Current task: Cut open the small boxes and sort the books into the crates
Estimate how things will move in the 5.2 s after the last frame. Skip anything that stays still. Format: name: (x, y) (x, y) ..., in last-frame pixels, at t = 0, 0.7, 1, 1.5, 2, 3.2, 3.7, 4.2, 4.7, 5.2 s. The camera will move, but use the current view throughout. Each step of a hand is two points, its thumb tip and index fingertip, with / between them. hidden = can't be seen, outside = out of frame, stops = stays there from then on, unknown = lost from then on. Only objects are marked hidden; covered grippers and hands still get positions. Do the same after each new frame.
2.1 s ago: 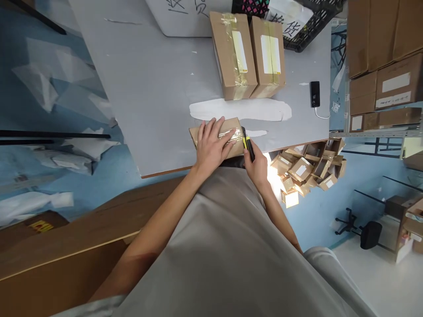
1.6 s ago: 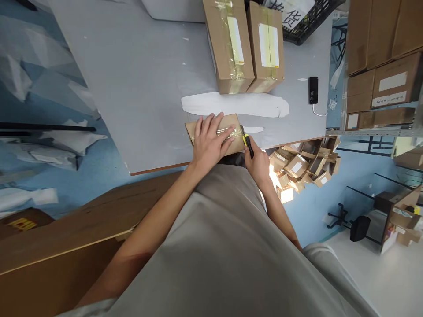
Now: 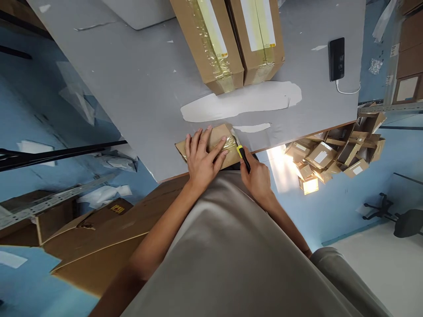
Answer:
small taped cardboard box: (208, 148) (210, 147) (211, 148) (209, 150) (211, 151) (224, 142) (225, 146) (225, 145) (225, 144) (230, 141)
yellow and black utility knife: (242, 154) (240, 152) (246, 163) (243, 152) (246, 155) hidden (220, 153) (218, 149) (215, 148) (222, 146)
left hand: (228, 154)/(226, 137) (229, 153)/(226, 136) (230, 153)/(227, 137) (231, 153)/(229, 136) (231, 151)/(230, 134) (205, 156)/(199, 136) (208, 162)/(204, 138) (209, 160)/(205, 137) (208, 160)/(203, 136) (211, 157)/(204, 135)
right hand: (242, 161)/(241, 147) (241, 163)/(240, 143) (248, 175)/(248, 159) (242, 160)/(244, 142) (246, 164)/(250, 148) unknown

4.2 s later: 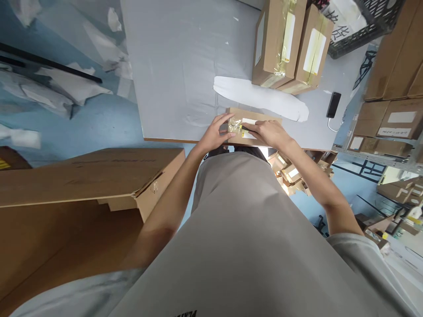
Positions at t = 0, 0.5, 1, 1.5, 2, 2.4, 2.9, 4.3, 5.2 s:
small taped cardboard box: (253, 128) (254, 127) (256, 127) (255, 128) (244, 130) (245, 127) (276, 123) stops
yellow and black utility knife: (248, 129) (245, 126) (252, 127) (288, 132) (303, 128) (279, 130) (304, 113) (266, 134) (307, 127)
left hand: (237, 134)/(234, 115) (237, 134)/(234, 113) (239, 133)/(233, 113) (242, 132)/(230, 114) (227, 129)/(214, 111) (220, 128)/(209, 116) (259, 122)/(256, 115) (263, 117)/(264, 112) (265, 129)/(256, 109)
right hand: (250, 131)/(243, 124) (249, 129)/(241, 123) (262, 130)/(250, 126) (290, 141)/(285, 132) (297, 132)/(299, 135) (270, 129)/(272, 133) (296, 117)/(295, 119) (270, 143)/(267, 126) (304, 129)/(301, 129)

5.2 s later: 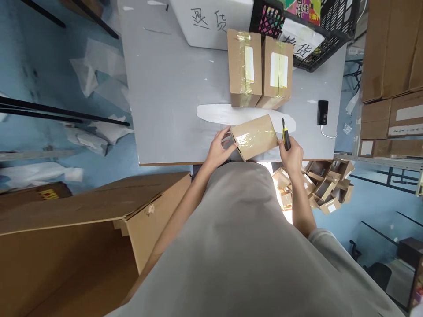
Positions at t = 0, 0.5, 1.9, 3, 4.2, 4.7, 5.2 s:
small taped cardboard box: (254, 137) (251, 139) (249, 140) (250, 140) (252, 139) (263, 139) (238, 131)
yellow and black utility knife: (286, 137) (280, 142) (281, 148) (281, 158) (289, 149) stops
left hand: (238, 144)/(231, 127) (250, 138)/(248, 119) (263, 149)/(267, 142) (264, 148)/(267, 139) (228, 140)/(229, 143) (238, 137)/(236, 139) (211, 129)/(207, 125)
right hand: (280, 139)/(281, 139) (274, 144)/(271, 143) (271, 159)/(273, 150) (275, 163)/(275, 155) (268, 140)/(274, 132) (288, 139)/(286, 134) (258, 134)/(256, 135)

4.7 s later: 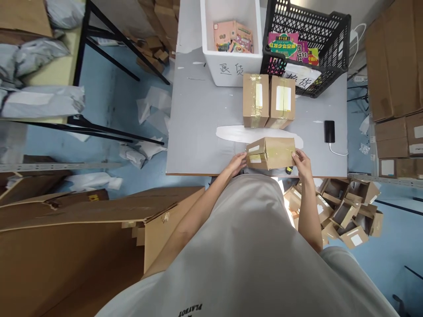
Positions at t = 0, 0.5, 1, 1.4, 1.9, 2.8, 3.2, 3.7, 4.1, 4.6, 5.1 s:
small taped cardboard box: (270, 153) (248, 146) (246, 153) (245, 153) (246, 155) (242, 154) (245, 153) (249, 151) (246, 151) (246, 152) (241, 152)
pink and grey paperback book: hidden hidden hidden hidden (245, 147) (245, 147) (245, 147) (245, 147) (239, 147) (241, 151) (249, 129)
translucent white wrapping sheet: hidden hidden hidden hidden (245, 147) (245, 147) (245, 147) (245, 147) (239, 147) (241, 151) (256, 135)
left hand: (248, 152)/(247, 154) (225, 144)/(223, 141) (226, 148)/(224, 149) (229, 153)/(224, 147) (234, 166)/(231, 151) (218, 158)/(225, 157) (230, 154)/(235, 139) (237, 163)/(236, 138) (235, 163)/(235, 135) (233, 161)/(229, 130) (234, 147)/(221, 129)
right hand: (293, 153)/(292, 149) (266, 149)/(264, 151) (264, 149)/(267, 153) (265, 156)/(266, 147) (262, 137)/(270, 127) (258, 155)/(257, 153) (257, 158)/(252, 148) (281, 155)/(278, 148) (251, 144)/(250, 143) (246, 149)/(242, 149) (259, 141)/(261, 138)

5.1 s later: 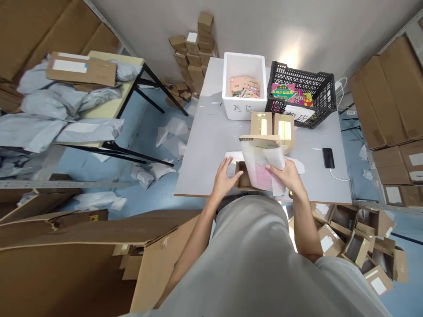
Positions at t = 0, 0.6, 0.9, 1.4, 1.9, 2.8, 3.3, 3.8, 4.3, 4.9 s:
small taped cardboard box: (248, 175) (252, 175) (254, 175) (259, 175) hidden hidden hidden hidden hidden hidden
pink and grey paperback book: (261, 162) (266, 169) (264, 168) (262, 153) (249, 175) (258, 162) (249, 169) (263, 171) (268, 176) (301, 171)
translucent white wrapping sheet: (266, 166) (271, 170) (268, 168) (285, 144) (269, 170) (268, 165) (286, 167) (280, 204) (241, 167) (264, 205)
left hand: (243, 171)/(232, 155) (248, 173)/(244, 170) (244, 172)/(242, 169) (262, 180)/(256, 160) (234, 172)/(238, 162) (262, 175)/(256, 168) (230, 166)/(230, 167) (239, 164)/(246, 166) (240, 161)/(245, 163) (250, 163)/(238, 155)
right hand: (265, 166)/(266, 163) (280, 164)/(280, 159) (271, 169)/(270, 162) (258, 175)/(256, 161) (265, 165)/(266, 154) (256, 182)/(253, 164) (282, 167)/(282, 158) (266, 169)/(258, 173) (270, 170)/(267, 166) (297, 163)/(294, 154)

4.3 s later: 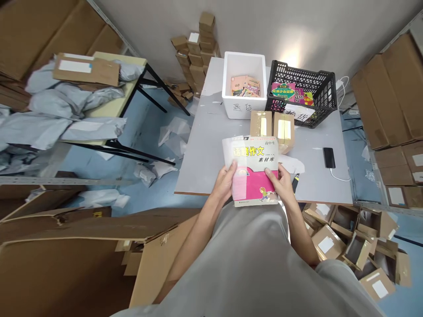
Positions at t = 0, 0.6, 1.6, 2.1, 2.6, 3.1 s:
pink and grey paperback book: (255, 171) (280, 163) (251, 156) (257, 160) (255, 165) (254, 152)
translucent white wrapping sheet: (232, 163) (254, 201) stops
left hand: (237, 160)/(242, 161) (248, 162)/(236, 153) (255, 166)/(253, 166) (227, 157)/(238, 155) (239, 168)/(243, 164) (252, 175)/(249, 157)
right hand: (267, 168)/(265, 164) (293, 161)/(291, 153) (255, 174)/(260, 154) (276, 156)/(269, 155) (271, 158)/(265, 152) (252, 161)/(250, 159)

